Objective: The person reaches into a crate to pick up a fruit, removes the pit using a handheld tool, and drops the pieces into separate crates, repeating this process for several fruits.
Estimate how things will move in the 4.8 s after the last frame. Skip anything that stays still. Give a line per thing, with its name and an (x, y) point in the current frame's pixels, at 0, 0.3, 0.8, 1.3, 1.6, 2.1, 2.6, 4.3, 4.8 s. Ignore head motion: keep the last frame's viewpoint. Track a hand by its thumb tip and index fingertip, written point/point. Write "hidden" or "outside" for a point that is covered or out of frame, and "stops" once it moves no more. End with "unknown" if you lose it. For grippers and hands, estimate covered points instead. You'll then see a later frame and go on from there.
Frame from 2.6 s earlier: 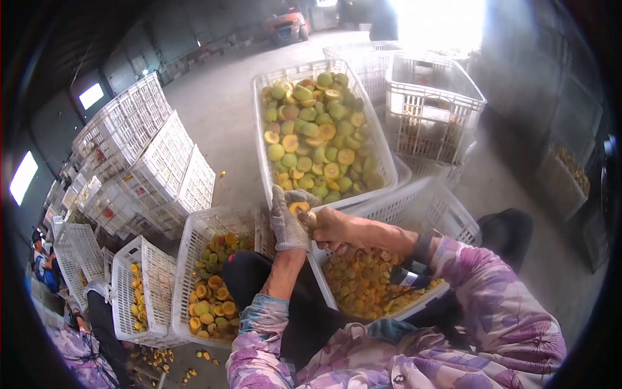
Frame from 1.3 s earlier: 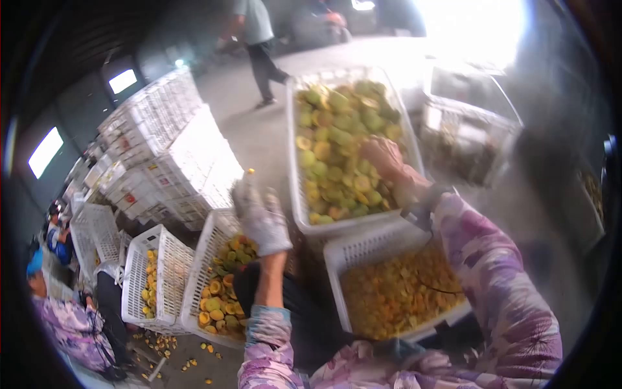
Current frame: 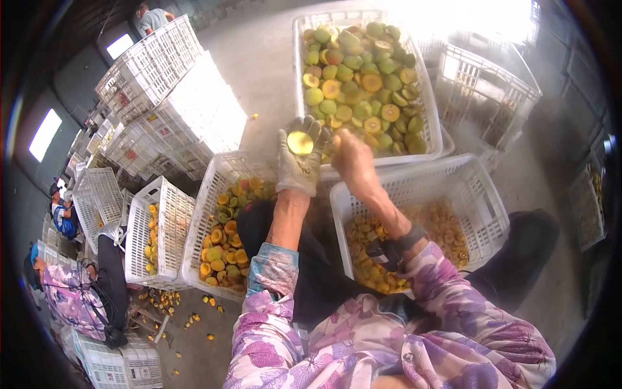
pitting tool with wooden handle: (330, 147) (320, 151) (324, 164) (324, 150) (324, 142) (323, 126) (322, 148) (337, 180) (365, 199)
peach half: (300, 143) (304, 144) (314, 152) (211, 158) hidden hidden hidden hidden hidden
peach half: hidden hidden hidden hidden hidden (301, 141) (309, 143) (333, 169) (355, 192)
left hand: (280, 130)/(299, 119) (279, 127)/(307, 124) (297, 130)/(322, 139) (207, 165)/(230, 139) (238, 153)/(259, 144) (283, 137)/(303, 127) (293, 133)/(315, 131) (310, 141)/(332, 158) (336, 141)/(344, 166)
right hand: (336, 156)/(335, 143) (327, 162)/(331, 153) (332, 174)/(336, 167) (383, 177)/(383, 175) (337, 150)/(338, 149) (324, 139)/(321, 126) (331, 163)/(334, 149) (348, 205)/(348, 206) (368, 209)/(364, 205)

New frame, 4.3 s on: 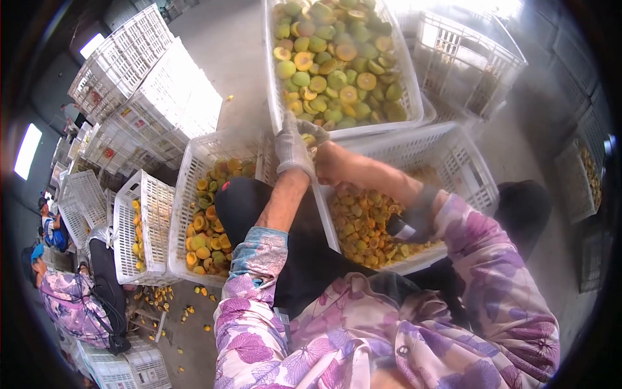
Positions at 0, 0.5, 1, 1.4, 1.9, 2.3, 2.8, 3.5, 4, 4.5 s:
pitting tool with wooden handle: (313, 152) (343, 170) (335, 76) (322, 82) (302, 93) (292, 117) (291, 127) (305, 137) (311, 146) (331, 165)
peach half: (308, 141) (332, 162) hidden hidden hidden hidden hidden hidden hidden hidden
peach half: hidden hidden hidden hidden (276, 117) (280, 120) (276, 128) (295, 132) (306, 136) (319, 146)
left hand: (282, 113)/(305, 129) (307, 110)/(317, 135) (240, 104)/(231, 103) (258, 105)/(277, 106) (252, 110)/(279, 96) (252, 105)/(279, 100) (249, 109)/(277, 111) (267, 109)/(297, 119) (284, 102)/(312, 123) (292, 108)/(311, 126)
right hand: (326, 177)/(326, 178) (347, 180)/(343, 176) (346, 86)/(338, 80) (335, 72)/(341, 57) (309, 108)/(306, 87) (303, 132)/(307, 123) (317, 144)/(308, 126) (314, 155)/(318, 151) (322, 165)/(322, 156) (343, 189)/(342, 193)

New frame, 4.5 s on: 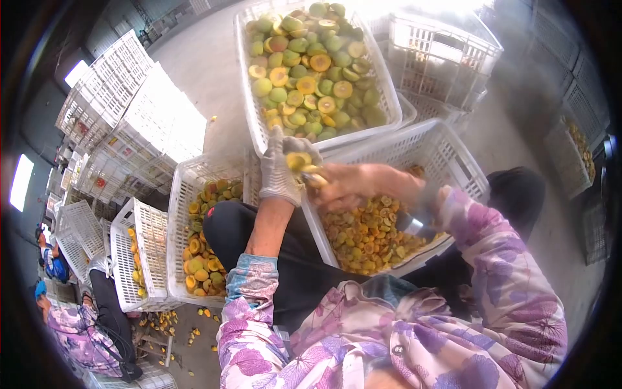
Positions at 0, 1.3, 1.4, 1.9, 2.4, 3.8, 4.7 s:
pitting tool with wooden handle: (313, 178) (309, 81) (304, 85) (273, 115) (280, 134) hidden (275, 99)
peach half: (306, 86) hidden hidden (278, 146) (264, 137) (238, 156) hidden
left hand: (268, 126)/(289, 142) (253, 141)/(262, 136) (254, 138)/(264, 134) (254, 129)/(275, 127) (236, 122)/(261, 115) (217, 134)/(236, 137) (269, 133)/(275, 124)
right hand: (327, 201)/(326, 205) (313, 85)/(315, 84) (301, 80)/(306, 81) (276, 127)/(276, 117) (290, 145)/(292, 137) (370, 208)/(361, 202) (280, 117)/(280, 116)

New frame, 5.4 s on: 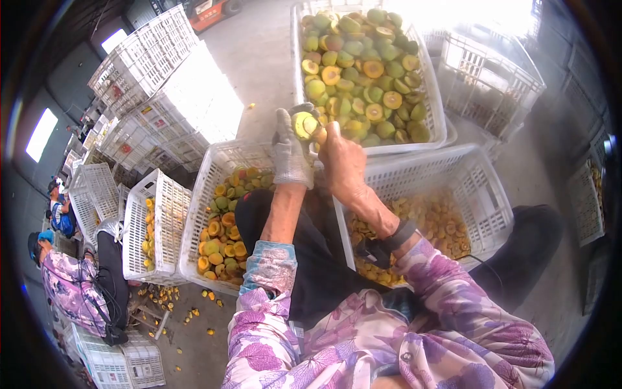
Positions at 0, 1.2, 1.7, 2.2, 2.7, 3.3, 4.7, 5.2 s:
pitting tool with wooden handle: (319, 133) (323, 143) (314, 162) (339, 171) (368, 206) (360, 92) (362, 147) (380, 151)
peach half: (304, 124) (310, 144) (307, 152) (329, 160) (364, 193) hidden hidden hidden
small green peach piece: hidden hidden hidden hidden hidden hidden (359, 128) (375, 132)
left hand: (279, 111)/(306, 109) (279, 118)/(309, 125) (275, 125)/(298, 139) (315, 111)/(328, 141) (369, 152)/(374, 175) (243, 121)/(229, 118) (356, 135)/(357, 128) (355, 130)/(367, 126)
right hand: (327, 147)/(333, 138) (344, 149)/(339, 137) (321, 174)/(322, 162) (343, 183)/(340, 176) (377, 229)/(373, 219) (358, 105)/(362, 109) (358, 168)/(356, 166) (380, 170)/(372, 170)

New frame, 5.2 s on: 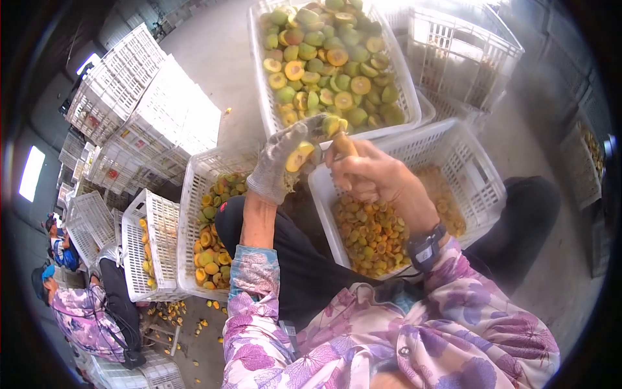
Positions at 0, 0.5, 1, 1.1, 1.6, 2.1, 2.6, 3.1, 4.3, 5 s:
pitting tool with wooden handle: (342, 144) (341, 144) (306, 153) (306, 153) (308, 161) (310, 152) (310, 153) (298, 154) (329, 174) (323, 126)
peach half: (299, 157) (298, 147) (289, 150) (291, 150) (293, 148) (300, 150) (286, 152) (285, 152) (309, 161) hidden
small green peach piece: (334, 125) (367, 143) hidden hidden hidden hidden hidden hidden hidden hidden
left hand: (311, 128)/(326, 120) (293, 124)/(306, 121) (258, 122)/(297, 125) (262, 121)/(301, 125) (269, 118)/(302, 129) (280, 123)/(305, 129) (256, 131)/(275, 143) (252, 133)/(273, 144) (298, 128)/(321, 149) (207, 135)/(196, 132)
right hand: (343, 165)/(337, 164) (337, 165)/(342, 156) (316, 172)/(317, 157) (317, 173)/(318, 158) (309, 178)/(308, 166) (327, 163)/(325, 151) (315, 171)/(319, 160) (308, 170)/(310, 160) (340, 204)/(330, 198) (329, 137)/(334, 135)

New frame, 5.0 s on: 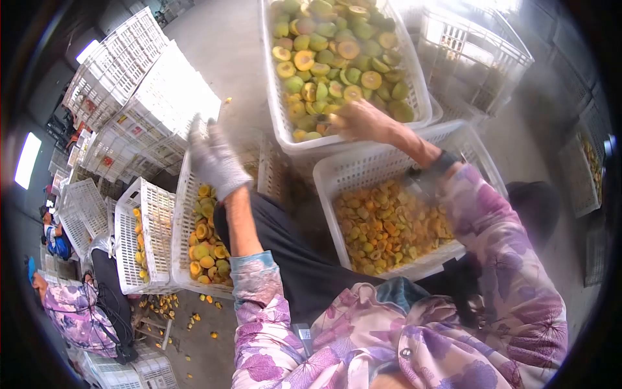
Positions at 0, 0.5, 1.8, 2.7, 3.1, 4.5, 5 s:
pitting tool with wooden handle: (333, 119) hidden hidden (309, 129) (308, 139) (319, 158) (313, 159)
peach half: hidden hidden (339, 80) (299, 128) (294, 139) (307, 153) (307, 151)
left hand: (213, 121)/(200, 117) (299, 113)/(307, 116) (286, 115)/(299, 113) (275, 110)/(300, 108) (270, 115)/(295, 120) (283, 126)/(298, 137) (277, 115)/(304, 135)
right hand: (339, 130)/(344, 128) (333, 120)/(336, 115) (320, 99)/(321, 90) (312, 140)/(318, 132) (309, 149)/(311, 138) (326, 175)/(321, 159) (327, 181)/(325, 172)

